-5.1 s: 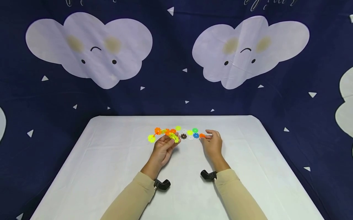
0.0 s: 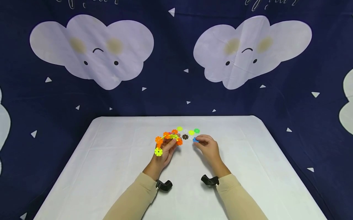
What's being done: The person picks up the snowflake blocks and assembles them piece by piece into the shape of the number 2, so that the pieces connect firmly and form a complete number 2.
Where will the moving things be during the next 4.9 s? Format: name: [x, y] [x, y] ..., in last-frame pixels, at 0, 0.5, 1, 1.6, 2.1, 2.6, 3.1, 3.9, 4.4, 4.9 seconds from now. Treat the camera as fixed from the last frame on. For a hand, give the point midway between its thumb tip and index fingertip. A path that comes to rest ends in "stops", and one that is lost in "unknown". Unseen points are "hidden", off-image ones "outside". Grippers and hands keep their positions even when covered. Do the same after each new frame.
blue snowflake block: [196, 140] [183, 147] [184, 146] [184, 147] [185, 147] [184, 148] [185, 147] [184, 145] stops
right hand: [195, 141] [186, 150] [186, 148] [186, 148] [187, 148] [186, 149] [186, 148] [185, 148] [184, 148] [195, 140]

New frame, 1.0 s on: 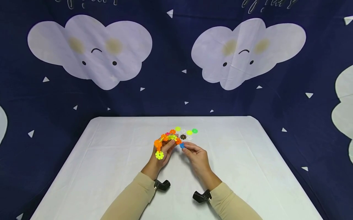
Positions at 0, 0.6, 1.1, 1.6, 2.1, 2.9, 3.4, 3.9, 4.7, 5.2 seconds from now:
orange and yellow snowflake block chain: [164, 137] [164, 136] [165, 137] [166, 137] [167, 134] [166, 136] [167, 133] [164, 132] [161, 131] [161, 131]
orange snowflake block: [179, 141] [179, 142] [179, 142] [180, 143] [181, 141] [180, 141] [179, 141] [177, 138] [174, 137] [173, 136]
white snowflake block: [190, 138] [190, 138] [190, 138] [190, 138] [190, 138] [190, 138] [190, 138] [190, 138] [189, 140] [186, 147]
right hand: [184, 148] [184, 148] [184, 148] [184, 148] [184, 148] [183, 148] [182, 147] [192, 140] [188, 140] [186, 147]

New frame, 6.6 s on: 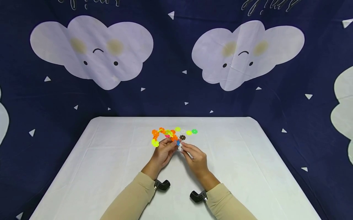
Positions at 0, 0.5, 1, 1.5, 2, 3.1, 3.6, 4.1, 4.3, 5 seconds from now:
white snowflake block: [180, 148] [181, 147] [180, 147] [175, 143] stops
brown snowflake block: [183, 137] [183, 137] [183, 137] [183, 137] [182, 138] [185, 144] [182, 147] stops
right hand: [182, 149] [181, 149] [181, 148] [188, 144] [182, 139] [185, 145] [183, 150] stops

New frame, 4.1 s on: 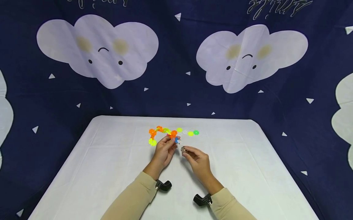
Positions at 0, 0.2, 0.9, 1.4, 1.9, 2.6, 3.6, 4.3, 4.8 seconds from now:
brown snowflake block: [184, 149] [184, 149] [184, 148] [183, 149] [184, 150] [185, 149] [182, 142] stops
green snowflake block: [196, 133] [196, 133] [196, 133] [196, 133] [196, 133] [196, 133] [196, 133] [195, 133] [201, 142]
left hand: [175, 138] [175, 138] [175, 138] [176, 140] [177, 141] [183, 142] [176, 138] stops
right hand: [184, 152] [184, 152] [185, 151] [185, 153] [186, 153] [186, 152] [195, 141] [195, 133] [200, 141]

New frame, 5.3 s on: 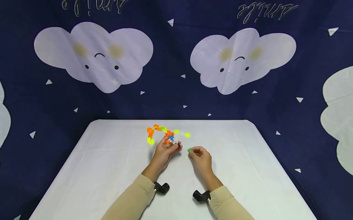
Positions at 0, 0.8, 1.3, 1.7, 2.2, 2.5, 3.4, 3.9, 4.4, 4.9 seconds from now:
green snowflake block: [190, 150] [189, 151] [189, 151] [185, 152] [183, 152] stops
left hand: [174, 140] [174, 141] [175, 141] [175, 141] [176, 141] [176, 142] [178, 142] [180, 145] stops
right hand: [190, 151] [189, 151] [189, 151] [186, 153] [184, 154] [184, 154] [183, 153] [183, 153] [184, 152] [193, 145]

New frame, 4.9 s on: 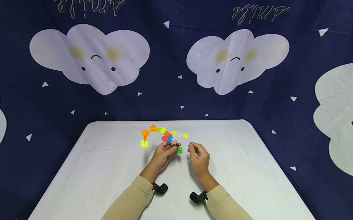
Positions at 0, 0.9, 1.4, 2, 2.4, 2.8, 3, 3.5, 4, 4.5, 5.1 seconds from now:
orange and yellow snowflake block chain: [154, 128] [155, 128] [155, 129] [153, 128] [152, 129] [152, 129] [151, 129] [151, 129] [155, 127] [160, 124] [168, 121]
orange snowflake block: [167, 134] [167, 134] [167, 135] [166, 134] [164, 134] [164, 134] [164, 134] [164, 135] [167, 132] [172, 132] [179, 131]
blue snowflake block: [170, 139] [171, 139] [170, 139] [169, 138] [168, 138] [168, 138] [168, 139] [168, 139] [171, 138] [174, 137] [179, 136]
yellow snowflake block: [185, 136] [184, 137] [187, 148] [184, 154] [182, 154] [181, 155] [181, 154] [181, 155] [179, 156] [179, 157] [182, 158]
left hand: [177, 145] [177, 147] [177, 147] [176, 145] [175, 145] [173, 146] [174, 146] [175, 145] [177, 146] [178, 147] [183, 153]
right hand: [190, 145] [184, 138] [186, 150] [185, 156] [184, 156] [183, 158] stops

